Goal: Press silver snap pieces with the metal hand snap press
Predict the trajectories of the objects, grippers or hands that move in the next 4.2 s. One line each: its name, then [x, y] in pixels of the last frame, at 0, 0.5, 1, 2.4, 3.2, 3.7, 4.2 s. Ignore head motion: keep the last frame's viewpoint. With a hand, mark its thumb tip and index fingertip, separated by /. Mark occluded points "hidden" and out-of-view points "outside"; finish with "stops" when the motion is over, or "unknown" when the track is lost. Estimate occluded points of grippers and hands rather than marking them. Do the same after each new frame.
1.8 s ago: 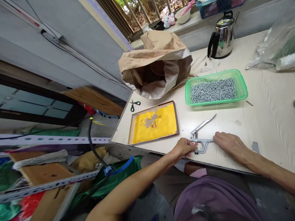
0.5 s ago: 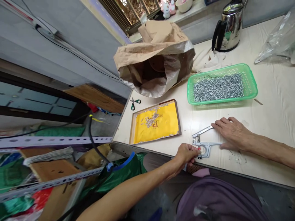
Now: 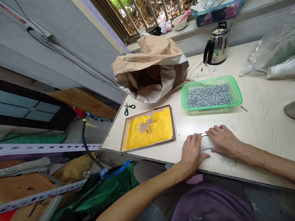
metal hand snap press: [206, 145] [209, 142] [203, 141] [194, 150] [194, 146] [193, 146] [197, 146]
left hand: [205, 153]/[201, 138] [208, 147]/[205, 144] [211, 147]/[211, 137] [189, 148]/[188, 148] [150, 119]/[153, 121] [181, 140]/[178, 143] [190, 151]/[189, 153]
right hand: [211, 147]/[207, 136] [216, 139]/[216, 145] [215, 141]/[211, 131] [207, 147]/[202, 150] [209, 143]/[201, 146] [206, 146]/[202, 149] [207, 146]/[203, 150]

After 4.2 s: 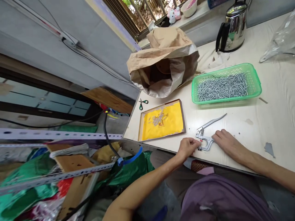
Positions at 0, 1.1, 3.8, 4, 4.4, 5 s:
metal hand snap press: [208, 138] [209, 139] [200, 132] [203, 143] [205, 140] [208, 142]
left hand: [201, 143]/[200, 145] [201, 144]/[200, 147] [196, 134]/[199, 133] [169, 119]/[172, 121] [164, 118]/[167, 119] [203, 144]/[201, 146]
right hand: [218, 139]/[214, 142] [219, 138]/[214, 124] [194, 117]/[193, 120] [214, 101]/[212, 97] [219, 141]/[219, 145] [226, 144]/[223, 149]

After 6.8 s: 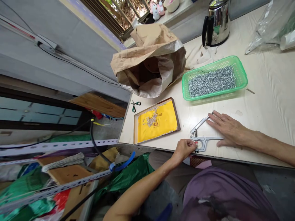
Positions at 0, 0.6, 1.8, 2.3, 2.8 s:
metal hand snap press: [204, 139] [204, 137] [204, 135] [207, 127] [206, 134]
left hand: [195, 146]/[196, 148] [200, 142]/[198, 138] [236, 155]/[230, 136] [234, 156]/[229, 135] [189, 127]/[192, 128]
right hand: [215, 141]/[206, 121] [215, 136]/[210, 126] [210, 113]/[209, 116] [193, 134]/[194, 139] [197, 99]/[199, 97]

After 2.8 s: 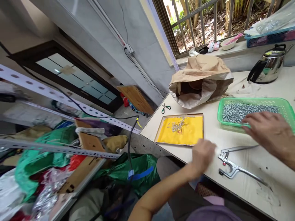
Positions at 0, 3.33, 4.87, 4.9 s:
left hand: [218, 150]/[218, 152] [223, 167]/[222, 169] [223, 170]/[221, 172] [223, 170]/[221, 172]
right hand: [240, 128]/[239, 126] [261, 180]/[244, 173] [245, 172]/[236, 150] [246, 172]/[236, 150]

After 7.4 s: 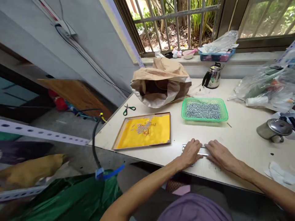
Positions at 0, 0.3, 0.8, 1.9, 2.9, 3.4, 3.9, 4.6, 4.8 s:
metal hand snap press: [203, 152] [202, 150] [192, 148] [192, 148] [194, 149] hidden hidden [195, 150] [195, 151]
left hand: [202, 156]/[201, 150] [201, 153]/[202, 147] [216, 170]/[211, 155] [168, 134]/[170, 132] [155, 130]/[156, 129] [155, 130]/[158, 131] [171, 142]/[173, 142] [188, 156]/[186, 159] [189, 156]/[185, 159]
right hand: [204, 158]/[202, 152] [206, 152]/[205, 146] [197, 137]/[195, 137] [201, 147]/[196, 145] [207, 155]/[203, 153] unknown

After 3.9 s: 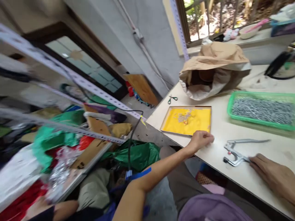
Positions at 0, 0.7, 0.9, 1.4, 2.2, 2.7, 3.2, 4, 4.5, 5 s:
metal hand snap press: hidden [241, 158] [242, 159] [238, 161] [239, 163] [238, 158] [251, 161] [237, 159] [244, 153] [241, 160]
left hand: [212, 139]/[214, 140] [231, 161]/[228, 163] [232, 162]/[227, 163] [235, 165]/[228, 166] [232, 165]/[229, 167] [233, 161]/[229, 156] [251, 165]/[249, 159] [280, 199]/[273, 175] [232, 148]/[235, 146] [206, 128]/[207, 131]

